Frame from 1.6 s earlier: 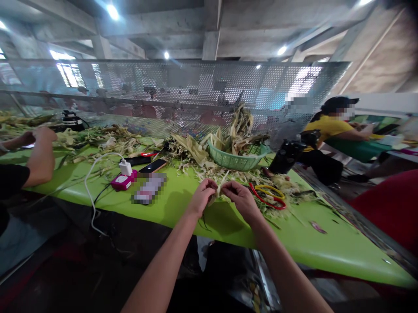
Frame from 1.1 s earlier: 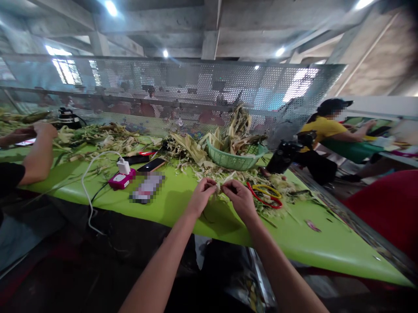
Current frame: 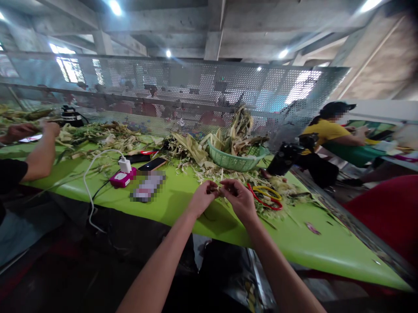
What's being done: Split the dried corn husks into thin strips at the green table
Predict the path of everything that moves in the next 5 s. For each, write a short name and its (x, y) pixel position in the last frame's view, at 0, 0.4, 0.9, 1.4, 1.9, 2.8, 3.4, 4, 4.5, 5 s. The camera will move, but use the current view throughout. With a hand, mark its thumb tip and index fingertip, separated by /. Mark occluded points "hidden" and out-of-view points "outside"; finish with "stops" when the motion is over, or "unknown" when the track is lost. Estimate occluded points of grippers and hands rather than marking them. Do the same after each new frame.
small corn husk piece with pale strips: (218, 189) (216, 191) (220, 190) (219, 188) (219, 189) (226, 199) (214, 183) (215, 186) (223, 189) (221, 192)
left hand: (222, 192)/(217, 188) (219, 187)/(212, 188) (220, 189)/(216, 190) (220, 191)/(220, 187) (220, 192)/(222, 191) (225, 202)/(230, 205) (218, 187)/(217, 183) (216, 188)/(219, 189) (226, 192)/(227, 192) (226, 193)/(225, 197)
right hand: (221, 190)/(221, 184) (221, 190)/(227, 173) (223, 188)/(225, 180) (224, 187)/(227, 181) (230, 184)/(228, 181) unknown

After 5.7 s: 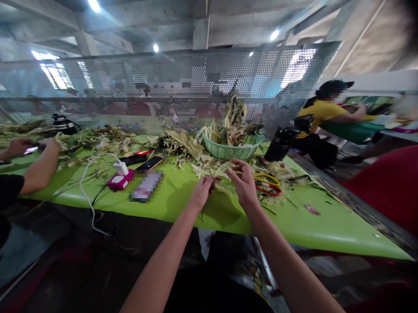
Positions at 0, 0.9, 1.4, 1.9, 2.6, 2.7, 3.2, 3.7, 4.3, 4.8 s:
small corn husk piece with pale strips: (215, 181) (210, 181) (208, 178) (204, 178) (209, 180) (209, 180) (212, 180) (219, 184) (214, 186) (211, 176)
left hand: (215, 176)/(221, 181) (210, 174)/(212, 177) (209, 174)/(211, 171) (203, 172)/(206, 173) (207, 174)/(209, 180) (207, 174)/(209, 180) (213, 178)/(215, 183) (221, 184)/(225, 186) (223, 187)/(224, 189) (210, 174)/(214, 179)
right hand: (227, 171)/(229, 165) (223, 173)/(225, 177) (211, 184)/(215, 187) (210, 186)/(213, 189) (213, 182)/(214, 179) (214, 181)/(215, 181) (216, 178)/(215, 180) (223, 173)/(227, 177) (218, 179)/(219, 181) (220, 175)/(222, 171)

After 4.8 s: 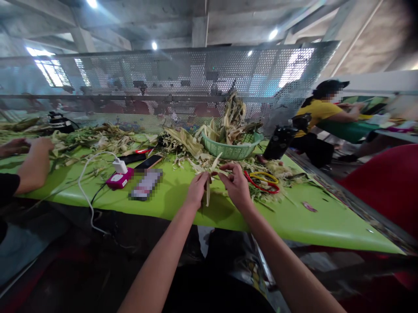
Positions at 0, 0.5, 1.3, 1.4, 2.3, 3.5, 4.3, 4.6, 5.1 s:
left hand: (210, 172)/(213, 177) (208, 173)/(206, 178) (209, 172)/(209, 172) (210, 172)/(211, 174) (212, 173)/(211, 176) (216, 177)/(217, 177) (207, 173)/(205, 175) (207, 171)/(208, 174) (211, 175)/(211, 175)
right hand: (220, 173)/(222, 169) (213, 177)/(214, 179) (213, 181)/(215, 181) (214, 181)/(216, 181) (215, 179)/(214, 175) (222, 173)/(223, 173) (210, 185)/(213, 190) (218, 177)/(217, 175) (216, 178)/(216, 178)

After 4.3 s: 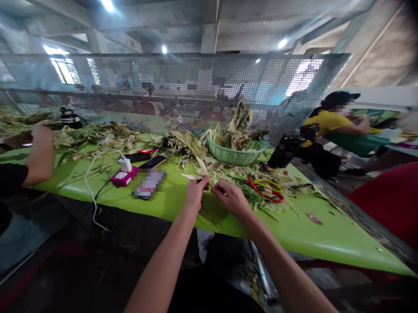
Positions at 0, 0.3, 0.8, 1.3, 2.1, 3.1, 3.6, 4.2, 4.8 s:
small corn husk piece with pale strips: (206, 178) (212, 180) (216, 182) (216, 182) (223, 185) (206, 179) (214, 183) stops
left hand: (211, 177)/(209, 179) (212, 175)/(213, 178) (216, 179)/(215, 179) (219, 179)/(218, 184) (229, 190)/(228, 190) (210, 175)/(206, 177) (217, 179)/(215, 183) (214, 182)/(213, 184) (216, 179)/(217, 176)
right hand: (214, 189)/(216, 194) (222, 181)/(221, 180) (221, 182)/(220, 182) (221, 183)/(221, 184) (226, 181)/(226, 185) (215, 189)/(217, 192) (225, 178)/(225, 182) (221, 186)/(221, 185) (222, 184)/(221, 184)

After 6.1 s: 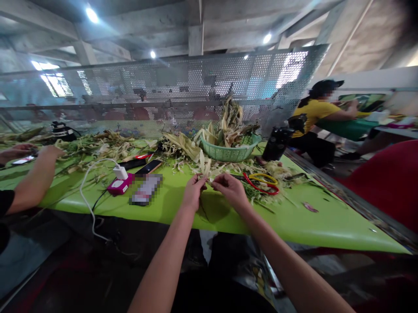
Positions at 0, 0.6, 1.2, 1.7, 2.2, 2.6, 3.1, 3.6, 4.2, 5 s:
small corn husk piece with pale strips: (206, 176) (214, 185) (216, 182) (211, 182) (210, 182) (210, 183) (211, 183) (213, 179) (217, 180) (215, 183)
left hand: (208, 177)/(206, 176) (215, 185)/(215, 186) (215, 185)/(216, 187) (213, 182)/(208, 180) (215, 182)/(206, 179) (213, 184)/(209, 180) (212, 184)/(211, 181) (209, 180)/(208, 180) (210, 181)/(209, 182) (214, 182)/(218, 184)
right hand: (213, 182)/(215, 183) (216, 180)/(215, 181) (221, 176)/(220, 178) (216, 181)/(214, 181) (215, 182)/(216, 183) (216, 183)/(216, 184) (217, 182)/(213, 181) (218, 180)/(225, 170) (221, 177)/(222, 178) (220, 181)/(218, 172)

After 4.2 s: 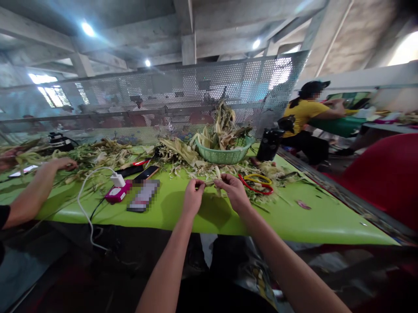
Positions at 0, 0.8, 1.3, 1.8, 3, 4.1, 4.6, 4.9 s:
left hand: (205, 184)/(205, 185) (209, 185)/(213, 186) (210, 183)/(210, 188) (207, 182)/(205, 187) (214, 189)/(214, 191) (211, 183)/(213, 187) (211, 183)/(213, 186) (209, 181)/(209, 183)
right hand: (216, 180)/(217, 180) (214, 184)/(212, 175) (220, 178)/(219, 171) (210, 183)/(213, 189) (215, 179)/(220, 166) (213, 179)/(214, 180) (216, 178)/(217, 180) (210, 183)/(212, 187)

